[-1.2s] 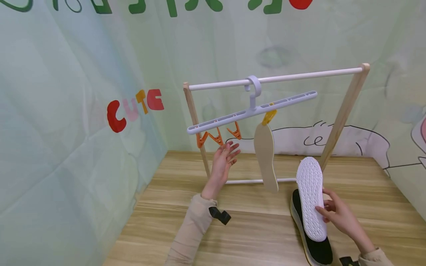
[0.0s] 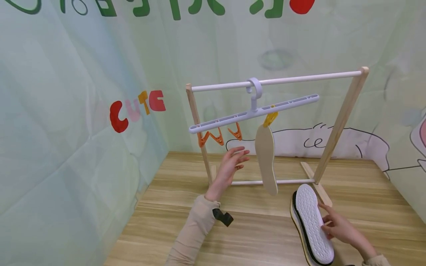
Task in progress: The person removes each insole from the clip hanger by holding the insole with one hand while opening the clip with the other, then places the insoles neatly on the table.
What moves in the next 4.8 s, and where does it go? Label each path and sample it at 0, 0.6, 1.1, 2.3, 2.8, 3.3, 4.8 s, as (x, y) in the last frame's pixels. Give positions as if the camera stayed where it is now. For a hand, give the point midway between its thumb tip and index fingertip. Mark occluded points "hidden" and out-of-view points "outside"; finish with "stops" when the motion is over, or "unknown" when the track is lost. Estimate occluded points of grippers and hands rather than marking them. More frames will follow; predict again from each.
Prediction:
white textured insole: (314, 224) (313, 227) (318, 215) stops
beige insole: (266, 159) (266, 159) (266, 159) (266, 159) (271, 156) (269, 160) (265, 169)
left hand: (236, 149) (239, 147) (243, 142) (252, 116) (258, 114) (261, 115) (262, 119)
right hand: (309, 214) (316, 215) (309, 205) (267, 169) (260, 170) (257, 172) (256, 181)

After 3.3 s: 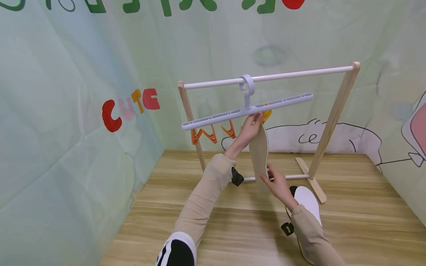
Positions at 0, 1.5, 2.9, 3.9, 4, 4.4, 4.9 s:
beige insole: (260, 157) (258, 167) (279, 176) (295, 193) (297, 193) (306, 202) (314, 210)
left hand: (255, 112) (256, 116) (255, 120) (257, 142) (257, 144) (252, 153) (244, 159)
right hand: (252, 169) (251, 178) (271, 185) (291, 193) (292, 193) (299, 199) (311, 204)

